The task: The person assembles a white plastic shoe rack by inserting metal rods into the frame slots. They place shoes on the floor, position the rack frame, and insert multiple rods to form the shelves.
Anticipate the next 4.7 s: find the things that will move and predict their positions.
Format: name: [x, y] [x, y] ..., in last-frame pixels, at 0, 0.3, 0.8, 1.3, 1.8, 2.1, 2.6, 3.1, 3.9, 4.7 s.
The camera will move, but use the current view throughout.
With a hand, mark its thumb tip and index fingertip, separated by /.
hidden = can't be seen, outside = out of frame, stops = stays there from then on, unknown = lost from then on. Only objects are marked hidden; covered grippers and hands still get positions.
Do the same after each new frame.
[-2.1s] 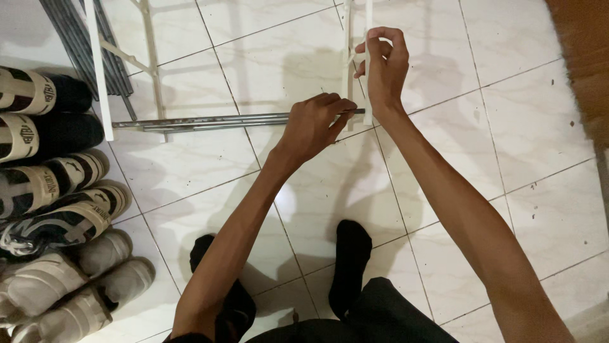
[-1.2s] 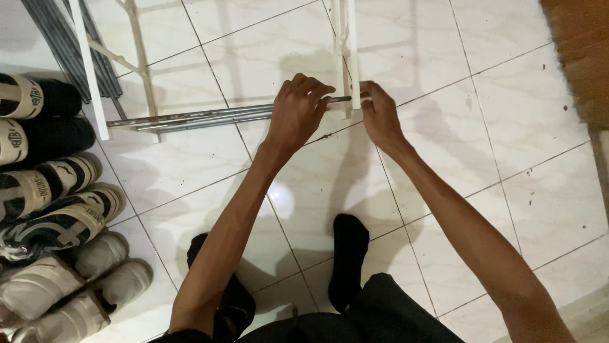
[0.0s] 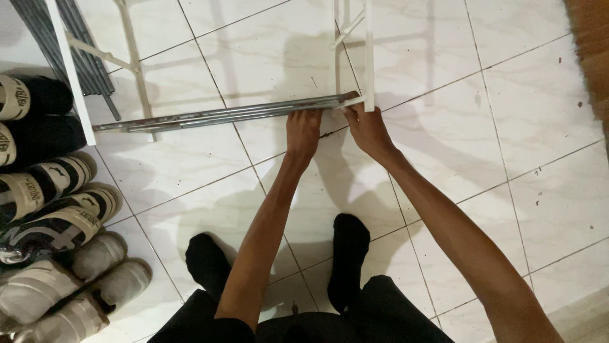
left hand: [313, 118]/[320, 103] [313, 119]/[320, 104] [314, 116]/[320, 102] [317, 119]/[323, 105] [317, 122]/[322, 104] [318, 121]/[321, 103] [320, 120]/[324, 109] [320, 121]/[324, 115] [327, 117]/[325, 109] [330, 115]/[320, 116]
right hand: [343, 108]/[342, 101] [343, 108]/[345, 106] [338, 109]/[339, 109] [334, 116]/[343, 106] [334, 117]/[343, 110] [334, 118]/[342, 111] [340, 119]/[347, 112] [339, 120]/[343, 116] [342, 118]/[346, 109] [340, 121]/[348, 114]

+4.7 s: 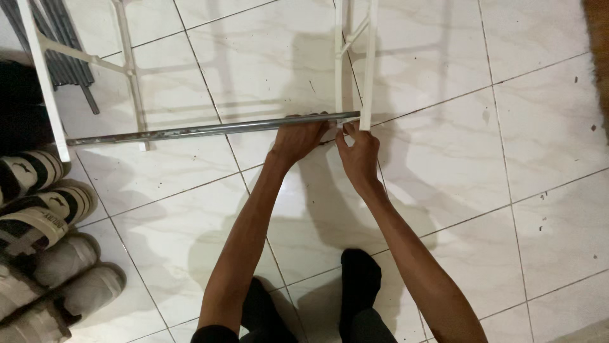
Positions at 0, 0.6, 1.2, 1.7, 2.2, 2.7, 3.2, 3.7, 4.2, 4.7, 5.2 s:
white plastic rack side frame: [357, 36] [357, 34] [356, 36] [359, 37] [352, 40] [351, 43] [351, 45] [348, 45] [350, 46] [352, 48] [352, 51]
left hand: [328, 125]/[317, 125] [326, 124]/[323, 120] [327, 122]/[324, 120] [326, 125]/[328, 123] [323, 125]/[324, 112] [318, 128]/[334, 113] [319, 124]/[343, 110] [318, 125]/[334, 112] [325, 122]/[326, 118] [331, 125]/[321, 126] [329, 127]/[325, 128]
right hand: [337, 133]/[346, 126] [339, 129]/[347, 118] [338, 132]/[347, 117] [338, 130]/[345, 120] [339, 123]/[346, 113] [342, 123]/[343, 123] [343, 123]/[344, 113] [341, 123]/[341, 120] [340, 124]/[345, 120] [342, 127]/[346, 129] [343, 128]/[352, 133]

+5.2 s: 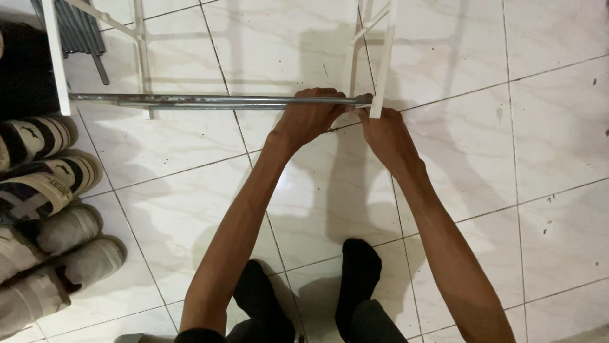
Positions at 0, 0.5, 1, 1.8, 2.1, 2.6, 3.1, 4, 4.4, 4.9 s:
white plastic rack side frame: [373, 27] [371, 18] [372, 16] [370, 12] [371, 13] [367, 10] [362, 13] [364, 11] [379, 16] outside
white plastic rack side frame: [99, 19] [99, 19] [99, 19] [99, 19] [99, 19] [99, 19] [99, 19] [99, 19] [99, 19] [112, 9]
gray metal rod with rust spots: [220, 99] [220, 99] [220, 99] [220, 99] [220, 99] [212, 87] [214, 85] [219, 81] [270, 86] [270, 86]
gray metal rod: [232, 104] [231, 95] [230, 100] [229, 96] [229, 96] [223, 119] stops
left hand: [342, 108]/[337, 110] [325, 98]/[313, 100] [322, 98]/[320, 103] [303, 92]/[301, 97] [307, 104]/[314, 91] [351, 95]/[352, 71] [336, 93]/[360, 79] [352, 92]/[354, 83] [137, 40]/[138, 35] [118, 58]/[107, 35]
right hand: [357, 109]/[365, 116] [354, 103]/[364, 108] [357, 101]/[359, 99] [358, 103]/[358, 96] [358, 105]/[355, 102] [378, 96]/[367, 75] [368, 93]/[368, 69] [364, 94]/[373, 66] [404, 88]/[402, 56] [396, 34]/[414, 8]

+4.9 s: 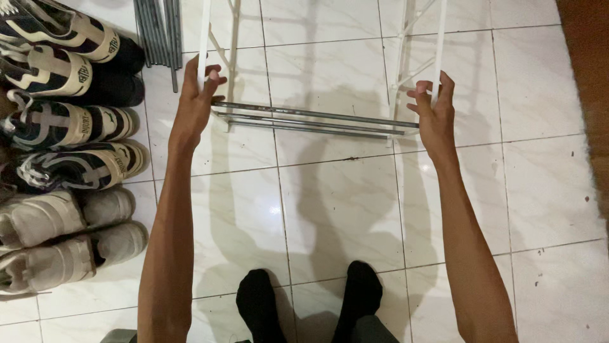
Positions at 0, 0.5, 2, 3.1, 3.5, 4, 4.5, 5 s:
white plastic rack side frame: [421, 38] [417, 23] [424, 28] [418, 31] [417, 27] [438, 22] stops
white plastic rack side frame: [219, 38] [214, 18] [219, 18] [215, 24] [211, 29] [226, 38] [230, 43] [237, 47]
gray metal rod with rust spots: [316, 114] [316, 114] [316, 114] [316, 114] [316, 114] [335, 114] [347, 125] [350, 146]
left hand: [215, 70]/[204, 56] [212, 71]/[231, 86] [192, 72]/[217, 79] [202, 77]/[220, 71] [169, 61]/[197, 58] [237, 102]/[212, 63] [239, 122]/[219, 84] [238, 130]/[223, 90]
right hand: [424, 85]/[436, 71] [426, 78]/[424, 67] [442, 73]/[412, 78] [433, 66]/[398, 70] [460, 43]/[449, 40] [331, 119]/[333, 101] [294, 129]/[304, 125] [294, 145]/[307, 147]

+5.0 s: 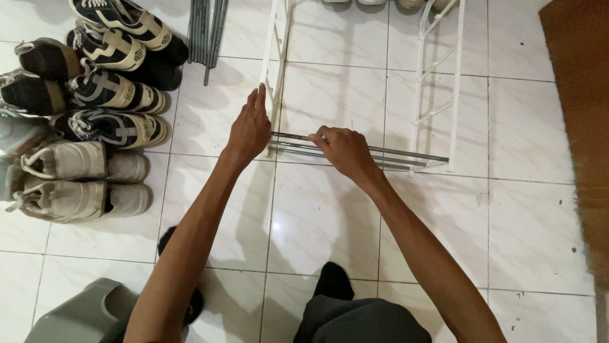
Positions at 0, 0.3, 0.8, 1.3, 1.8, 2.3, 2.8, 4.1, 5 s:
white plastic rack side frame: [275, 57] [282, 28] stops
gray metal rod with rust spots: [358, 147] [361, 125] stops
bundle of gray metal rods: [207, 29] [207, 29] [207, 29] [207, 29] outside [223, 4] [221, 7] [217, 2] outside
left hand: [263, 122]/[258, 86] [264, 104]/[260, 79] [210, 66]/[204, 52] [211, 58]/[207, 37] [233, 59]/[218, 45] [240, 60]/[227, 45] [242, 60]/[231, 47] [239, 66]/[228, 50] outside
right hand: [310, 137]/[320, 142] [308, 127]/[318, 133] [251, 83]/[260, 80] [221, 56]/[233, 49] [234, 55]/[245, 48] [239, 52]/[247, 42] [239, 52]/[249, 56] [237, 59]/[245, 68] [249, 30]/[261, 24]

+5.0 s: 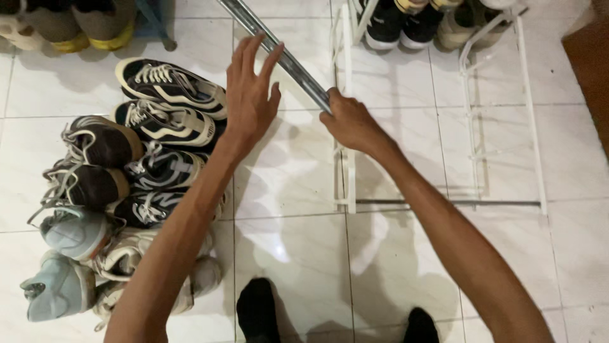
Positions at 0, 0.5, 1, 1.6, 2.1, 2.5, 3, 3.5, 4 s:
white plastic rack side frame: [344, 91] [344, 91] [333, 98] [316, 103] [309, 107] [317, 112] [337, 110] [357, 150] [357, 150]
bundle of gray metal rods: [290, 65] [400, 142] [444, 138] [428, 145] [412, 151] [416, 143] [410, 128] [401, 123] [409, 168]
left hand: [274, 84]/[282, 42] [357, 132]/[368, 118] [320, 147]/[319, 102] [292, 145]/[290, 118] [271, 148]/[273, 122] [281, 143]/[283, 121] [294, 143]/[284, 113] [308, 150]/[314, 98] [355, 170]/[357, 157]
right hand: [323, 116]/[333, 108] [453, 176]/[459, 159] [491, 164]/[501, 156] [477, 164]/[480, 162] [459, 160]/[461, 158] [470, 152]/[469, 151] [470, 137]/[468, 134] [454, 129]/[459, 126] [468, 179]/[479, 175]

